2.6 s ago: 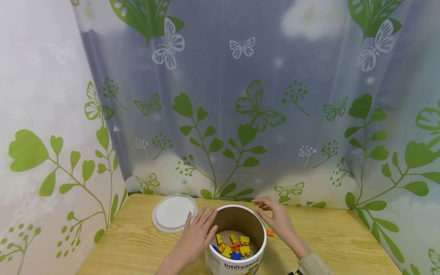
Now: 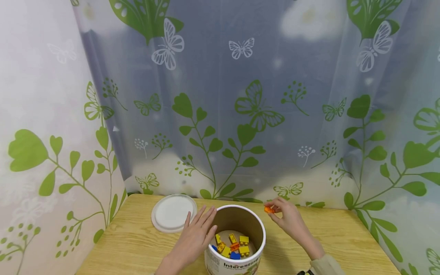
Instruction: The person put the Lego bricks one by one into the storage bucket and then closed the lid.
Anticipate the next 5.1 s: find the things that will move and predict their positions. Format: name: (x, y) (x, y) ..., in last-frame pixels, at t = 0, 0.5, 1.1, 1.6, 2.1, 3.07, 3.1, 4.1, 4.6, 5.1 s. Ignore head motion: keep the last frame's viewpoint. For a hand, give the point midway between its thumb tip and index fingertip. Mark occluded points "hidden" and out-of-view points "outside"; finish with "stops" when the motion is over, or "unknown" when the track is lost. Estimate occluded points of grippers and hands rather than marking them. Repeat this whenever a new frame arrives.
orange Lego brick: (269, 209) (259, 207) (238, 216) (234, 221) (232, 226) (227, 241) stops
blue Lego brick: hidden hidden hidden hidden hidden hidden hidden hidden (268, 235) (275, 223)
right hand: (264, 206) (254, 205) (235, 212) (231, 217) (230, 216) (255, 199) (256, 199) (258, 229) (263, 230) (270, 219)

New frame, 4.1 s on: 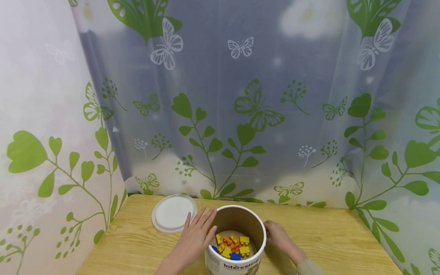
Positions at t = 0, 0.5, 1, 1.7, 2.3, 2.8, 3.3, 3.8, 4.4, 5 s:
blue Lego brick: hidden (269, 235) (275, 223) (265, 211) (249, 217) (243, 226) (242, 229) (237, 246) stops
right hand: (259, 229) (263, 231) (270, 219) (261, 208) (245, 213) (240, 222) (239, 225) (241, 220) (238, 216) (227, 212)

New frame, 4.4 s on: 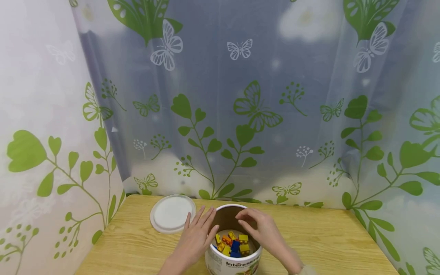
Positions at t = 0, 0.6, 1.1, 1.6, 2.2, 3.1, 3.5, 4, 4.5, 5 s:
round white bucket lid: (173, 213) (173, 213) (173, 213) (173, 213) (173, 213) (169, 223) (161, 237) (158, 242) (155, 250) (152, 240)
left hand: (218, 214) (210, 208) (180, 200) (157, 211) (156, 217) (150, 224) (141, 231) (139, 233) (137, 239) (134, 229)
right hand: (237, 215) (226, 211) (202, 209) (176, 224) (176, 235) (186, 230) (183, 236) (179, 246) (178, 252) (179, 235)

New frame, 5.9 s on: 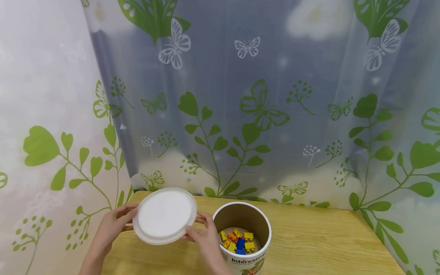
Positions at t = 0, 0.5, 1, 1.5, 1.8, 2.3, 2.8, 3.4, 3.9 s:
round white bucket lid: (165, 216) (189, 207) (216, 204) (236, 209) (241, 211) (244, 205) (245, 203) (244, 201) (243, 210)
left hand: (143, 203) (165, 195) (190, 193) (208, 195) (214, 197) (215, 196) stops
right hand: (192, 214) (216, 203) (242, 201) (261, 207) (269, 207) (270, 203) stops

